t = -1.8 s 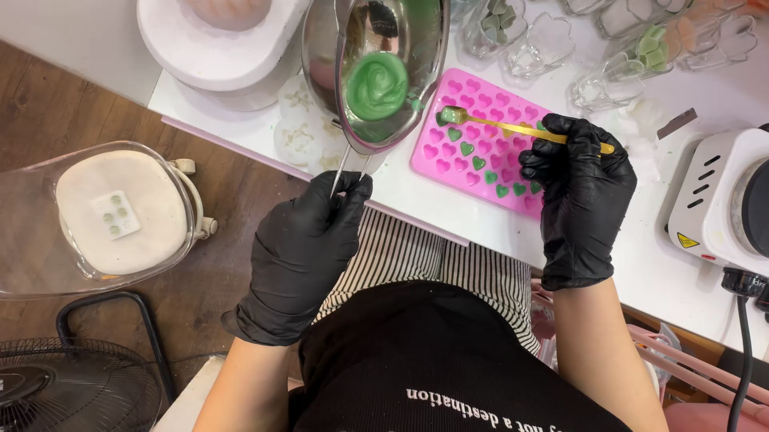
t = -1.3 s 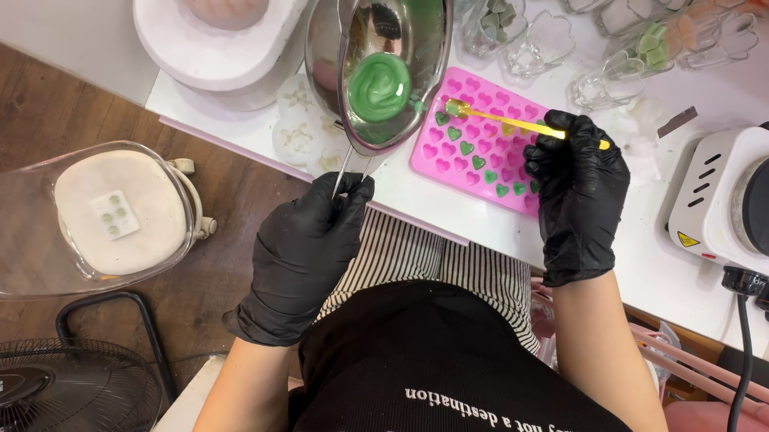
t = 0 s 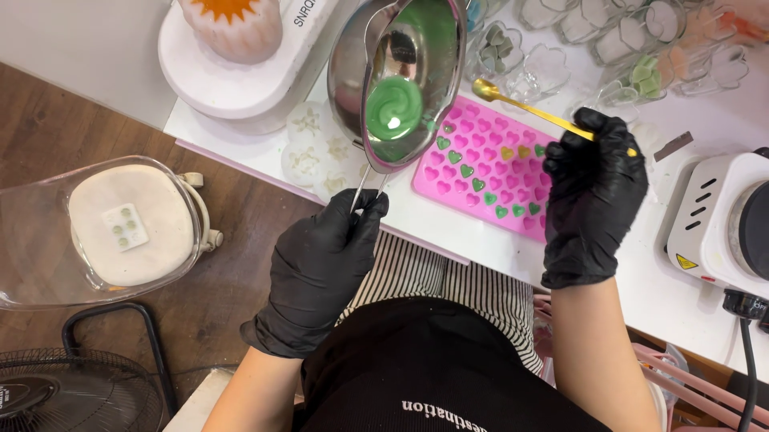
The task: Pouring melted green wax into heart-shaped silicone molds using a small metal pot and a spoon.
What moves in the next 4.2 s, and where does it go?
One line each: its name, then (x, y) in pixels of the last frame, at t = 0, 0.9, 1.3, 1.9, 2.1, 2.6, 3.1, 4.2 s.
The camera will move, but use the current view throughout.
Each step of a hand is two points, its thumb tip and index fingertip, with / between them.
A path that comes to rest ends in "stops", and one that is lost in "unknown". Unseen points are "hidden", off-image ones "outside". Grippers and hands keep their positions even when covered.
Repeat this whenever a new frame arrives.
small steel melting pot: (399, 82) (398, 77) (386, 72) (399, 75) (411, 77) (409, 75) (390, 70) (423, 78)
long gold spoon: (553, 119) (518, 131) (529, 140) (531, 128) (503, 125) (505, 129) (524, 138) (488, 120)
left hand: (377, 211)/(371, 200) (378, 209)/(372, 196) (369, 203)/(366, 187) (379, 204)/(373, 192) (386, 211)/(379, 198) (386, 206)/(379, 194) (373, 202)/(368, 185) (396, 205)/(387, 196)
right hand: (622, 132)/(592, 122) (585, 133)/(556, 127) (587, 147)/(575, 138) (597, 135)/(573, 126) (561, 136)/(548, 123) (567, 130)/(543, 124) (581, 145)/(568, 136) (548, 120)/(523, 113)

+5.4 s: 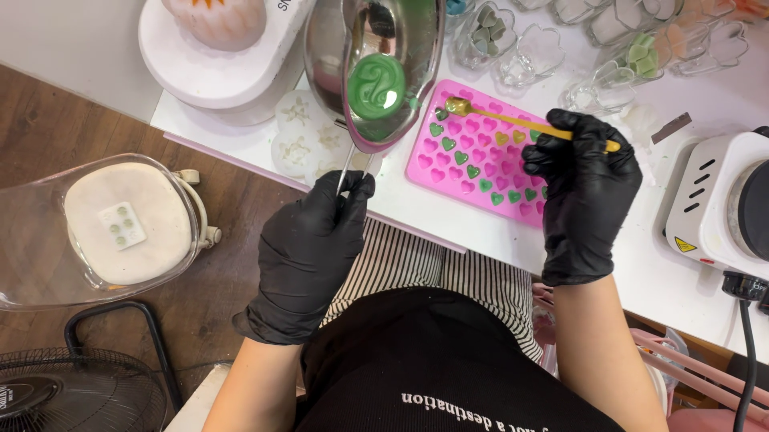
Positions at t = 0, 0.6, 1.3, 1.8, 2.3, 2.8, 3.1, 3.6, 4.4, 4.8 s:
small steel melting pot: (375, 60) (417, 71) (363, 57) (367, 58) (369, 59) (379, 62) (419, 90) (537, 122) (734, 177) (760, 181)
long gold spoon: (531, 125) (491, 116) (522, 128) (522, 131) (518, 141) (515, 115) (493, 149) (588, 183) (761, 243) outside
left hand: (362, 197)/(361, 180) (389, 204)/(382, 192) (356, 189)/(352, 173) (360, 193)/(357, 177) (359, 192)/(357, 177) (375, 200)/(378, 191) (403, 227)/(409, 220) unknown
right hand: (591, 129)/(572, 124) (551, 117)/(528, 106) (583, 134)/(562, 124) (571, 143)/(568, 130) (559, 154)/(549, 146) (587, 117)/(561, 109) (547, 158)/(541, 124) outside (757, 256)/(740, 261) (728, 258)/(747, 269)

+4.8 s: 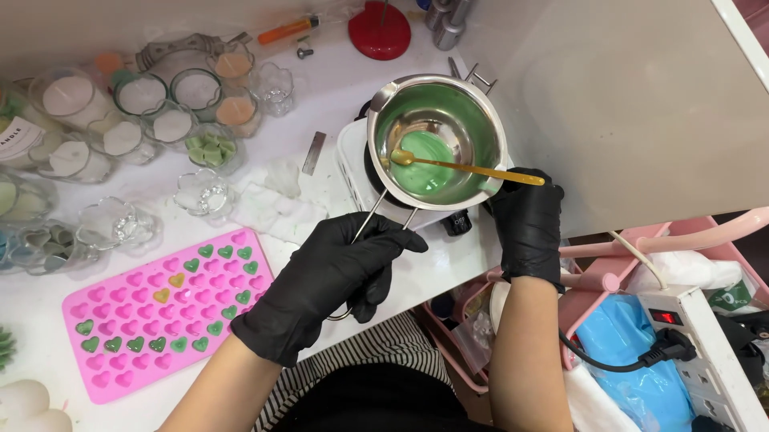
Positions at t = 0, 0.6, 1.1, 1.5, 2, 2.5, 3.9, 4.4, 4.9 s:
small steel melting pot: (436, 142) (441, 166) stops
long gold spoon: (467, 168) (473, 188) stops
curved metal tweezers: hidden hidden hidden (507, 203) outside (169, 417) (172, 367) (177, 358) (167, 361)
left hand: (394, 243)/(417, 251) (302, 228)/(369, 256) (288, 296)/(341, 310) (307, 344)/(350, 345) outside (176, 422)/(126, 423) (189, 413)/(159, 394) (188, 415)/(157, 399) (190, 415)/(159, 401)
right hand: (487, 192)/(504, 190) (500, 195)/(510, 194) (495, 217)/(509, 210) (502, 214)/(518, 213) (378, 394)/(370, 374) (186, 387)/(170, 381) (188, 359)/(167, 350) (186, 349)/(167, 340) (181, 349)/(153, 343)

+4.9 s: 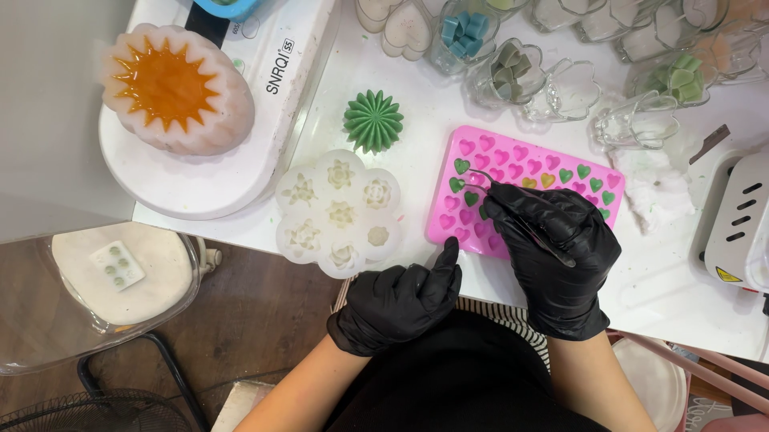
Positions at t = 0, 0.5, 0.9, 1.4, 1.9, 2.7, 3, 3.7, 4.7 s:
small steel melting pot: outside outside outside outside outside outside outside (625, 176) (474, 47)
long gold spoon: outside outside outside outside outside outside outside (707, 276) (616, 124)
curved metal tweezers: (520, 221) (522, 228) (525, 237) (535, 241) (649, 359) (697, 320) (712, 308) stops
left hand: (447, 262)/(452, 237) (452, 266)/(457, 230) (458, 263)/(458, 190) (436, 261)/(445, 187) (437, 254)/(455, 222) outside outside (602, 369)/(578, 354) (460, 297)/(444, 293)
right hand: (492, 206)/(503, 189) (489, 213)/(504, 198) (492, 217)/(510, 201) (494, 225)/(514, 213) (589, 337)/(596, 327) (621, 291)/(640, 296) (717, 331)/(720, 333) outside (727, 166)/(708, 144)

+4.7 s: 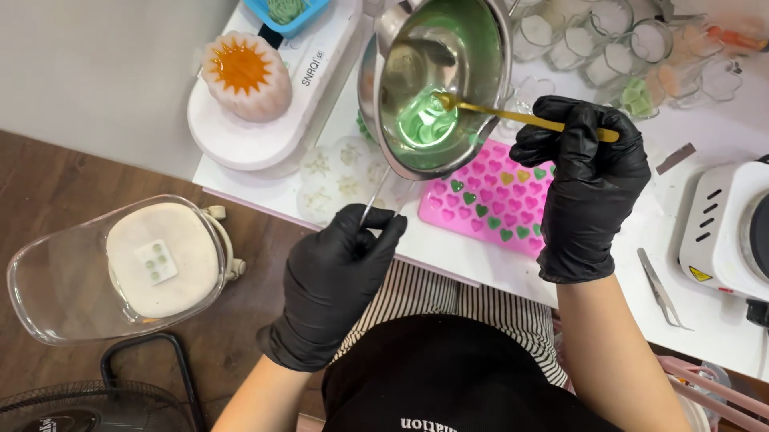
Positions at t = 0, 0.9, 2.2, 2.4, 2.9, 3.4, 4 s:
small steel melting pot: (437, 86) (391, 75) (438, 95) (444, 95) (421, 85) (400, 69) (410, 74)
long gold spoon: (526, 119) (554, 150) (536, 135) (519, 141) (534, 150) (539, 158) (532, 160)
left hand: (397, 226)/(384, 222) (374, 221)/(365, 206) (402, 230)/(389, 225) (407, 234)/(394, 227) (393, 223)/(381, 214) (382, 213)/(369, 206) (385, 215)/(376, 206)
right hand: (582, 123)/(578, 117) (631, 148)/(602, 144) (603, 147)/(593, 134) (579, 137)/(559, 128) (608, 149)/(578, 143) (606, 164)/(585, 155) (585, 173)/(581, 159)

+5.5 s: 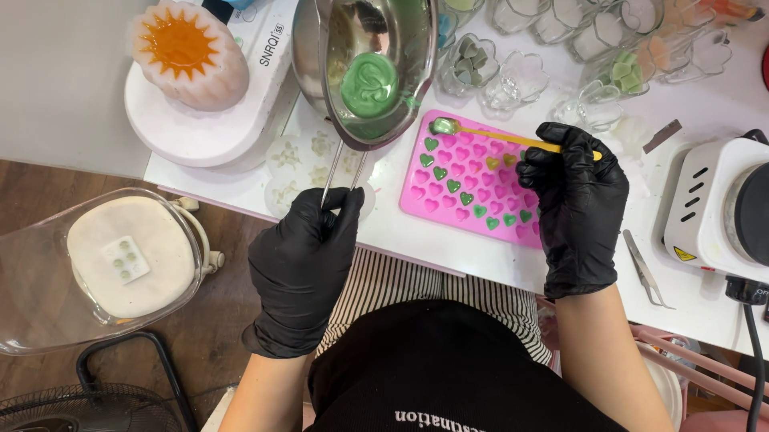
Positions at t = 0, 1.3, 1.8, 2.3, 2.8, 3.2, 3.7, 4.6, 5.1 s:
small steel melting pot: (365, 58) (401, 77) (366, 71) (372, 71) (375, 71) (388, 75) (376, 114) (399, 109) (378, 88)
long gold spoon: (515, 139) (480, 114) (502, 131) (512, 142) (513, 141) (520, 128) (416, 213) (466, 154) (529, 150)
left hand: (354, 199)/(339, 197) (370, 220)/(353, 220) (348, 213)/(334, 211) (352, 213)/(338, 210) (354, 210)/(341, 208) (361, 219)/(347, 212) (348, 258)/(334, 244) (368, 245)/(350, 238) (356, 230)/(338, 223)
right hand: (579, 142)/(555, 132) (541, 110)/(519, 101) (568, 127)/(540, 122) (573, 146)/(554, 136) (572, 144)/(552, 135) (590, 136)/(563, 123) (438, 282)/(431, 243) (525, 154)/(497, 146) (589, 160)/(567, 147)

